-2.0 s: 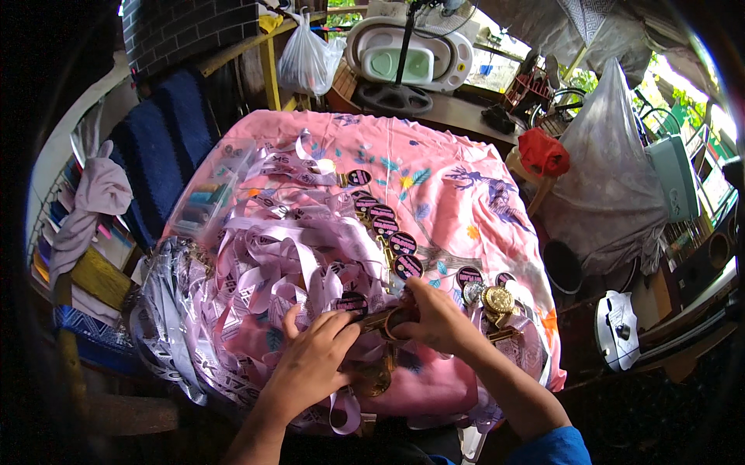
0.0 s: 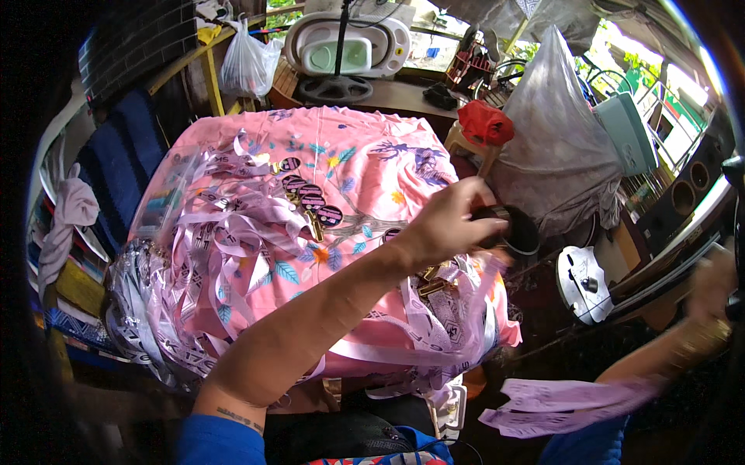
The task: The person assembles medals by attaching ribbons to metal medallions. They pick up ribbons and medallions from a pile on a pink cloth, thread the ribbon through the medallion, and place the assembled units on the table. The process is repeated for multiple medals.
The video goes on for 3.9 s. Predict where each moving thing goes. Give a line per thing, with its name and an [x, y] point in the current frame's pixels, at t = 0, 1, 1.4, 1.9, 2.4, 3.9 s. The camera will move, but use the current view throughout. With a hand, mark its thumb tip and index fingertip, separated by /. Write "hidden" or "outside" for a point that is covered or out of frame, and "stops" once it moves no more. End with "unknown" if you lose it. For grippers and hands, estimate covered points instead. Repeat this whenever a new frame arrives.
bunch of medals with lilac ribbons: [487, 273] [416, 259] stops
bunch of pink-and-black medals with lilac ribbons: [274, 219] [274, 219] [274, 219] [274, 219] [274, 219] [272, 249]
single medal with lilac ribbon: hidden [324, 336] [448, 275] [438, 283] [439, 277] hidden
small thread snips: hidden [365, 260] [475, 289] [511, 379] hidden [440, 252]
left hand: [505, 233]/[492, 215] [307, 344]/[319, 314] [414, 321]/[437, 343] [414, 252]/[424, 247] [390, 244]/[412, 236] [315, 311]/[314, 301]

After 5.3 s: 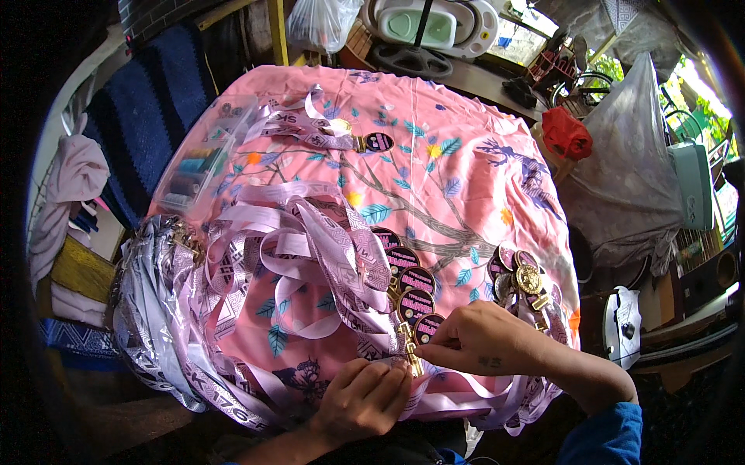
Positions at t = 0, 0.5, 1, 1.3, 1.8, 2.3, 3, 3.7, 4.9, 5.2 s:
bunch of pink-and-black medals with lilac ribbons: [361, 285] [361, 285] [362, 283] [360, 285] [358, 285] [356, 283] [357, 277] [355, 278] [378, 277] [371, 276]
small thread snips: hidden hidden [418, 328] [412, 334] [404, 332] [399, 308] [408, 286] [398, 294] [471, 276] [447, 317]
left hand: [398, 391]/[405, 374] [399, 389]/[405, 374] [399, 374]/[397, 348] [398, 378]/[398, 356] [398, 382]/[400, 353] [420, 382]/[395, 330] [432, 375]/[392, 305] [431, 378]/[389, 314] [404, 304]/[395, 245] [424, 368]/[429, 286]
right hand: [422, 355]/[451, 356] [420, 355]/[447, 355] [425, 334]/[442, 334] [420, 331]/[435, 326] [415, 327]/[437, 322] [410, 306]/[435, 303] [418, 283]/[446, 281] [407, 287]/[420, 281] [474, 284]/[467, 275] [455, 338]/[450, 313]

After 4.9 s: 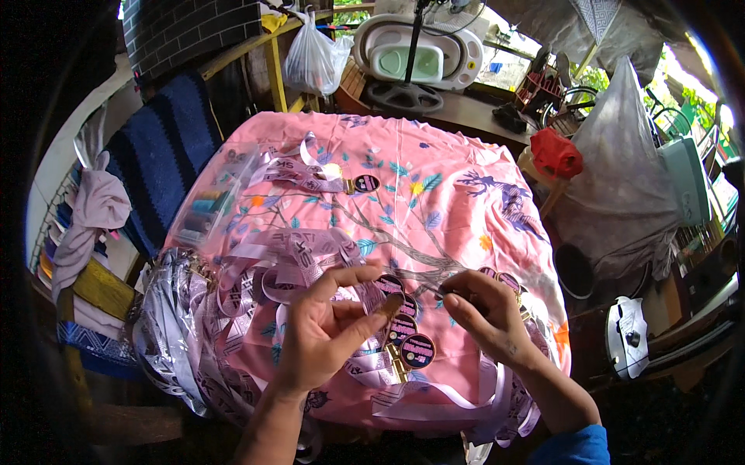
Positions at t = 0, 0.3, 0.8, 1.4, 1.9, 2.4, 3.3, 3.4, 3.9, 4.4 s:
bunch of pink-and-black medals with lilac ribbons: [361, 296] [344, 298] [338, 303] [345, 307] [347, 309] [359, 324] [367, 330] [373, 344] [594, 399] [515, 333]
small thread snips: [440, 292] [421, 329] [428, 332] [440, 351] [450, 349] [417, 340] [398, 334] [406, 341] hidden hidden
left hand: [380, 317]/[371, 268] [396, 370]/[399, 301] [400, 379]/[404, 311] [399, 395]/[402, 320] [397, 403]/[399, 326] [324, 364]/[273, 311] [352, 364]/[371, 288] [356, 388]/[384, 303] [556, 462]/[563, 430] [431, 417]/[442, 388]
right hand: [442, 299]/[438, 292] [428, 347]/[425, 326] [436, 341]/[423, 322] [438, 356]/[428, 345] [448, 357]/[434, 352] [419, 365]/[421, 332] [409, 363]/[402, 325] [411, 362]/[411, 336] [662, 323]/[667, 313] [479, 287]/[465, 292]

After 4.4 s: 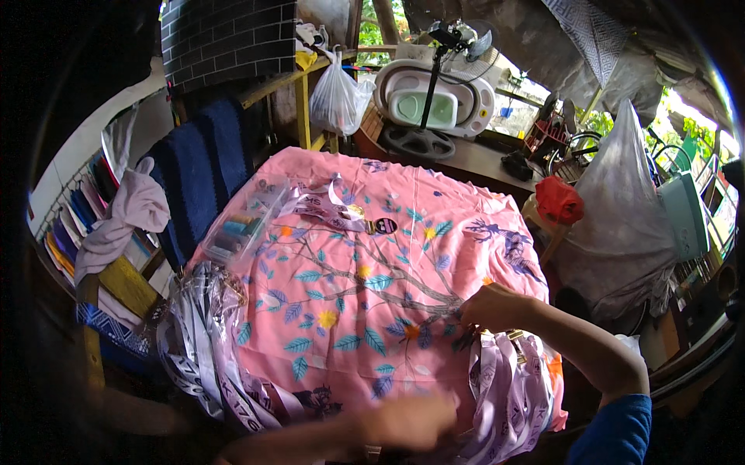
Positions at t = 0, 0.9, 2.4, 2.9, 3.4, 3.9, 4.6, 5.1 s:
pair of medals with lilac ribbons: [346, 216] [339, 263] [355, 328] [346, 325] [341, 323] [347, 327] [344, 347] [395, 387]
small thread snips: hidden [398, 294] [405, 352] [381, 353] [378, 356] [386, 337] hidden hidden
left hand: [430, 438]/[440, 413] [349, 299]/[355, 302] [358, 347]/[373, 344] [358, 356]/[369, 340] [356, 362]/[369, 342] [360, 361]/[349, 322] [411, 359]/[419, 338] [427, 362]/[442, 354]
right hand: [475, 325]/[462, 329] [408, 319]/[389, 303] [409, 352]/[416, 360] [387, 358]/[396, 368] [383, 358]/[390, 360] [386, 345]/[396, 335] [411, 362]/[423, 340] [574, 360]/[602, 318]

